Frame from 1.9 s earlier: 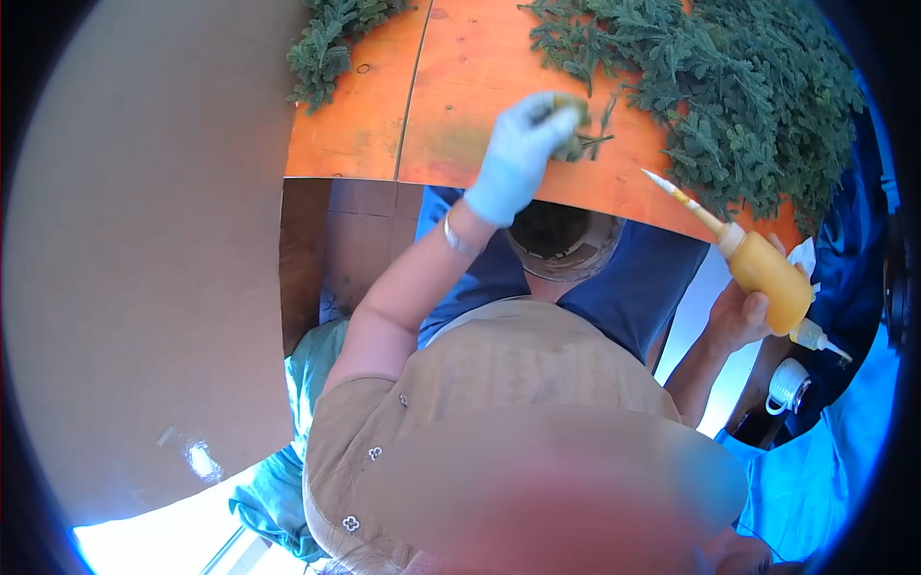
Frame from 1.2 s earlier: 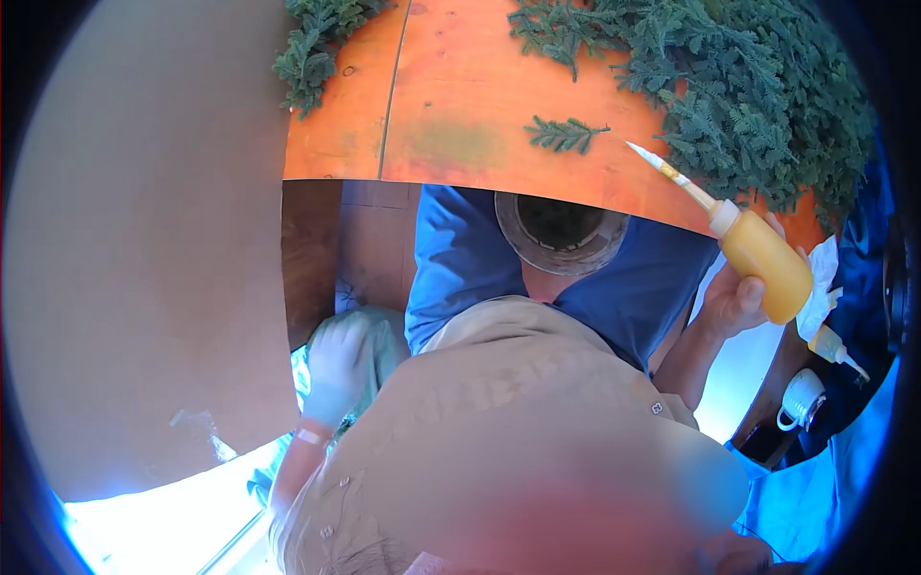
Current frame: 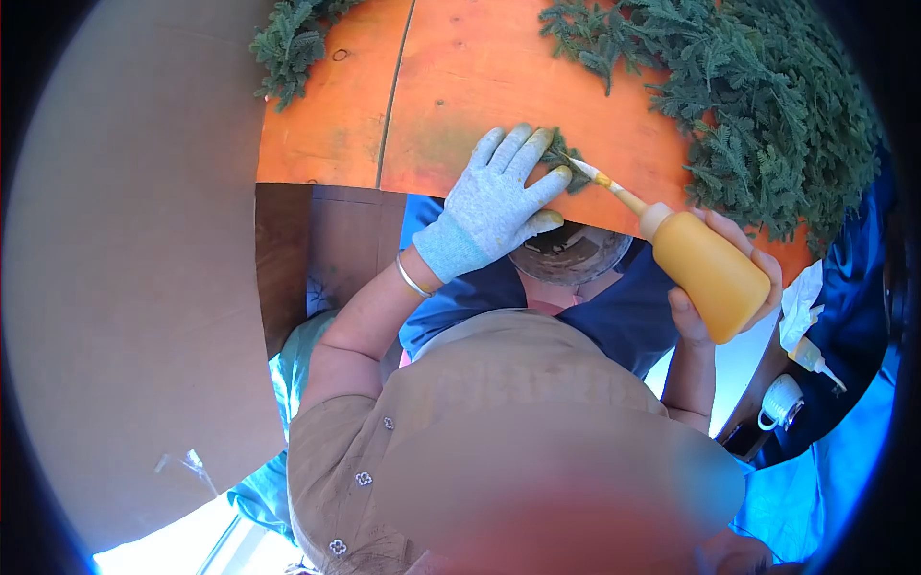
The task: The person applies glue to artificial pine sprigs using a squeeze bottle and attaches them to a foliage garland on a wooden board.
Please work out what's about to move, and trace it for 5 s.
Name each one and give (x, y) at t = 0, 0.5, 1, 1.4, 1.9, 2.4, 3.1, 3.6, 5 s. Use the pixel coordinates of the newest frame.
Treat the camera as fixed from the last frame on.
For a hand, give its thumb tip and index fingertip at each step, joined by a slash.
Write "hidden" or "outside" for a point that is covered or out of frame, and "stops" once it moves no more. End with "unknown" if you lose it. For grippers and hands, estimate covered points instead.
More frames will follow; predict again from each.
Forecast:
yellow glue squeeze bottle: (705, 269) (691, 265) (723, 286) (765, 319) (763, 275) (770, 208) (773, 267) (746, 278) (698, 287)
artificial pine sprig: (564, 161) (566, 161) (572, 163) (583, 217) hidden hidden hidden hidden hidden
left hand: (555, 223)/(567, 173) (555, 218)/(558, 167) (556, 199)/(561, 167) (544, 228)/(559, 207) (639, 9)/outside (638, 107)/(638, 62) (544, 211)/(561, 192) (538, 212)/(548, 182) (531, 223)/(549, 192)
right hand: (666, 298)/(759, 248) (648, 289)/(741, 242) (687, 306)/(768, 265) (747, 342)/(801, 297) (771, 294)/(778, 256) (784, 230)/(776, 185) (785, 297)/(786, 242) (752, 306)/(769, 248) (664, 317)/(751, 259)

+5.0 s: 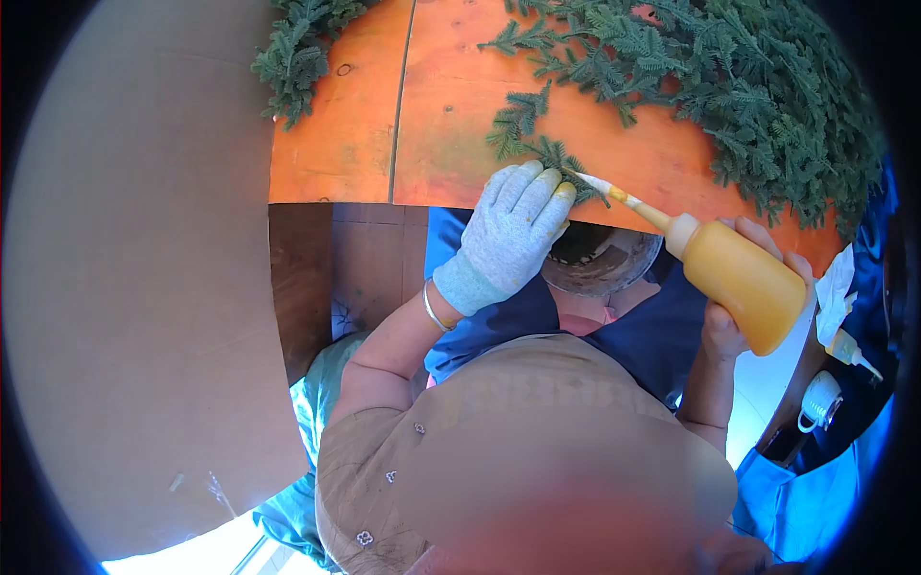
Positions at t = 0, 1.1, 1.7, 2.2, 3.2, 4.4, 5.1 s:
yellow glue squeeze bottle: (740, 282) (731, 302) (757, 315) (744, 293) (783, 351) (726, 269) (770, 286)
artificial pine sprig: (518, 119) (518, 119) (518, 119) (518, 119) (568, 191) (547, 180) (564, 184)
left hand: (554, 229)/(570, 192) (568, 216)/(578, 188) (568, 206)/(579, 191) (567, 206)/(578, 191) (523, 212)/(557, 197) (554, 240)/(545, 195) (538, 209)/(543, 195)
right hand: (705, 320)/(791, 245) (692, 327)/(780, 275) (726, 337)/(799, 288) (712, 314)/(789, 255) (773, 379)/(815, 324) (691, 301)/(779, 217) (755, 308)/(808, 243)

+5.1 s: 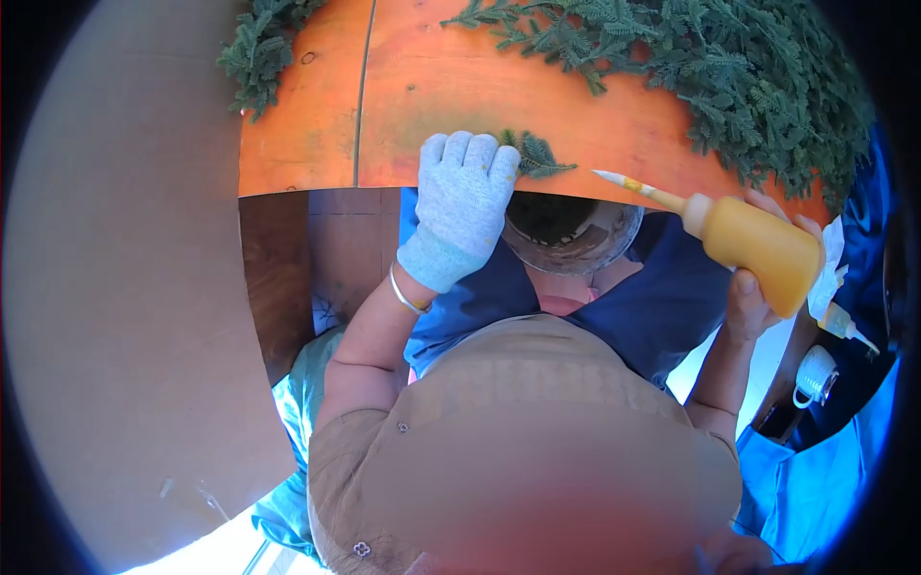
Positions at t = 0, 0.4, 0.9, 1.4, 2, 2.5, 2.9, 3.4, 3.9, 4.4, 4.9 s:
yellow glue squeeze bottle: (758, 252) (778, 303) (775, 309) (765, 288) (667, 201) (673, 213) (688, 250) (697, 283) (738, 313) (745, 312) (696, 292)
artificial pine sprig: hidden hidden (471, 96) (502, 138) (509, 132) (512, 134) (512, 136) (520, 144) (505, 136) (517, 156) (521, 157)
artificial pine sprig: hidden hidden (525, 43) (511, 79) stops
left hand: (506, 183)/(510, 168) (512, 212)/(529, 188) (454, 129)/(436, 121) (479, 186)/(475, 148) (507, 202)/(509, 147) (510, 200)/(506, 150) (499, 169)/(499, 134) (491, 153)/(499, 135) (478, 145)/(485, 139) (490, 176)/(502, 167) (497, 178)/(504, 168)
right hand: (744, 274)/(797, 206) (768, 328)/(808, 275) (763, 337)/(807, 278) (749, 321)/(800, 250) (624, 235)/(727, 150) (624, 247)/(731, 161) (638, 276)/(749, 205) (654, 308)/(750, 252) (711, 334)/(781, 284) (724, 342)/(786, 272) (653, 315)/(750, 253)

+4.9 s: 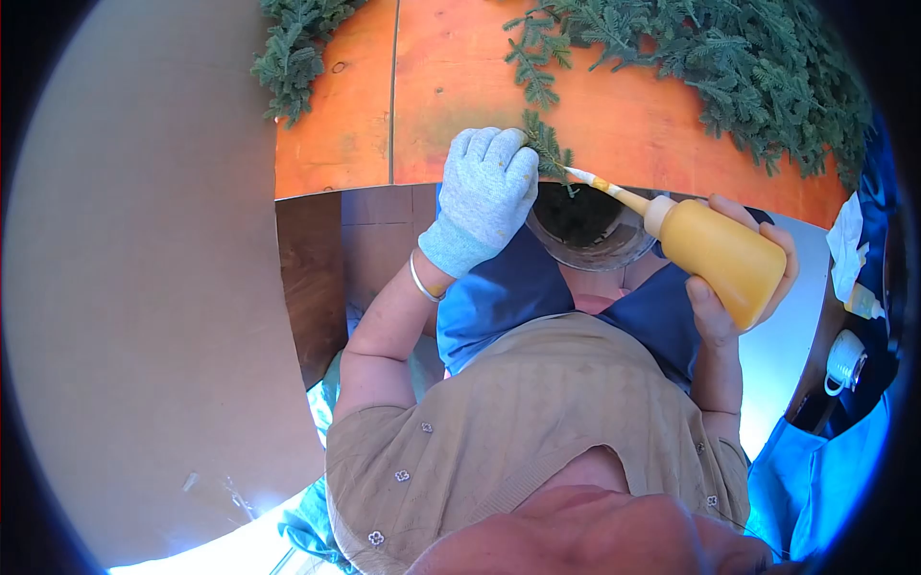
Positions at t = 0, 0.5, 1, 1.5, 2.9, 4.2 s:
yellow glue squeeze bottle: (719, 259) (766, 311) (787, 316) (787, 272) (729, 164) (805, 284)
artificial pine sprig: (545, 148) (554, 190) hidden hidden hidden hidden
artificial pine sprig: (532, 76) (532, 76) (527, 65) (518, 137) (527, 134) hidden
artificial pine sprig: hidden (537, 38) (537, 38) (537, 38) (537, 38) (530, 127)
left hand: (525, 169)/(531, 157) (526, 213)/(533, 204) (533, 98)/(522, 75) (462, 140)/(472, 116) (523, 189)/(516, 148) (478, 138)/(498, 118)
right hand: (681, 285)/(766, 217) (741, 333)/(805, 282) (775, 331)/(822, 293) (776, 306)/(816, 232) (713, 191)/(759, 111) (796, 309)/(835, 255)

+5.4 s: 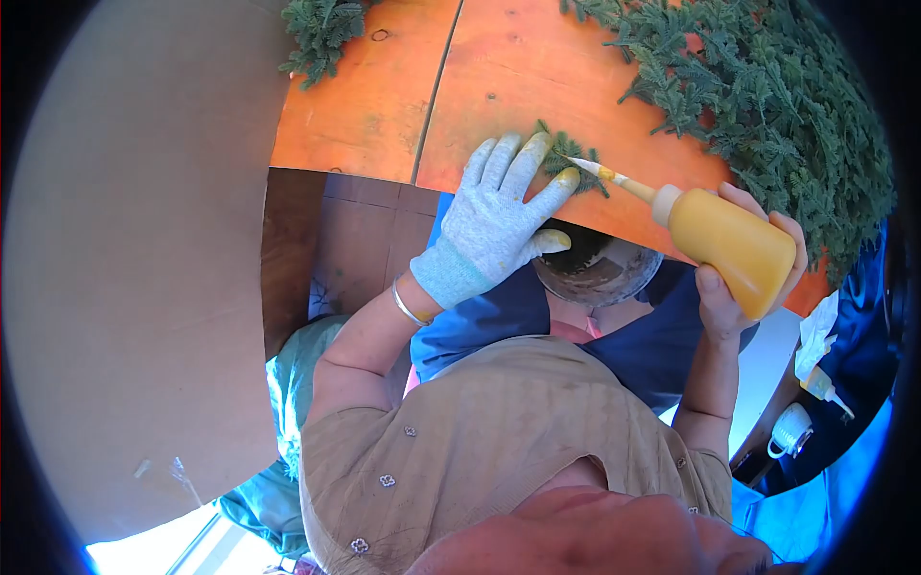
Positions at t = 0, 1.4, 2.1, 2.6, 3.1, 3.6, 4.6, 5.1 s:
yellow glue squeeze bottle: (730, 247) (776, 376) (543, 418) (545, 404) (546, 402) (687, 341) (778, 302) (768, 286)
artificial pine sprig: (571, 160) (609, 260) hidden hidden hidden hidden hidden hidden
left hand: (564, 243)/(572, 178) (579, 272)/(594, 260) (505, 488)/(545, 300) (535, 470)/(533, 295) (541, 446)/(540, 311) (682, 377)/(688, 253) (584, 239)/(596, 201) (577, 242)/(579, 186)
right hand: (693, 273)/(779, 208) (755, 398)/(805, 348) outside outside (495, 569)/outside (662, 373)/(680, 294) (793, 354)/(791, 289) (776, 333)/(805, 256)

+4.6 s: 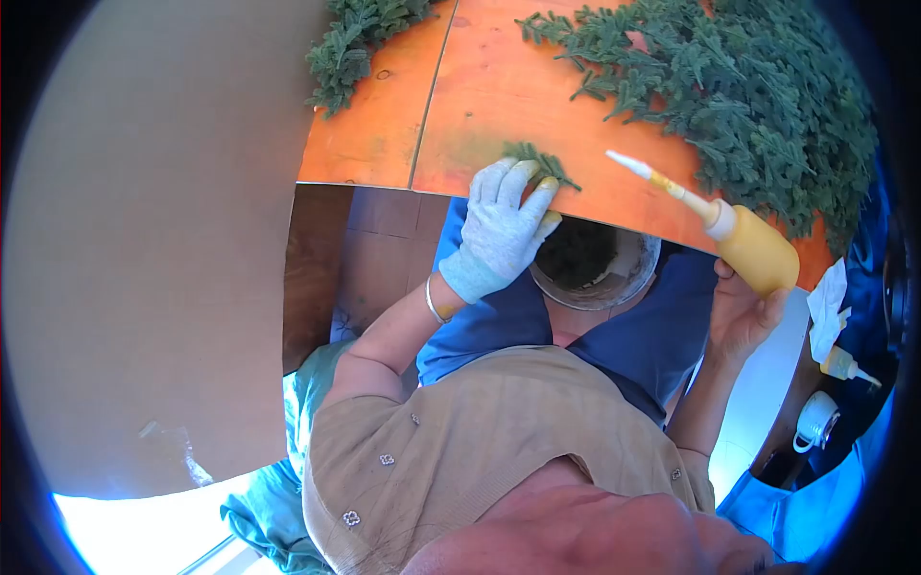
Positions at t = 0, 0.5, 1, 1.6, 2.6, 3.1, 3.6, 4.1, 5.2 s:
yellow glue squeeze bottle: (754, 250) (723, 220) (669, 188) (692, 204) (785, 283) (780, 276) (767, 246) (721, 202) hidden
artificial pine sprig: hidden hidden hidden hidden hidden (495, 91) (523, 145) (544, 147) (546, 151)
right hand: (782, 298)/(767, 236) (733, 252)/(762, 188) (661, 212)/(715, 148) (687, 224)/(738, 162) (813, 312)/(800, 267) (808, 311)/(792, 258) (765, 274)/(779, 225) (701, 222)/(745, 173) unknown

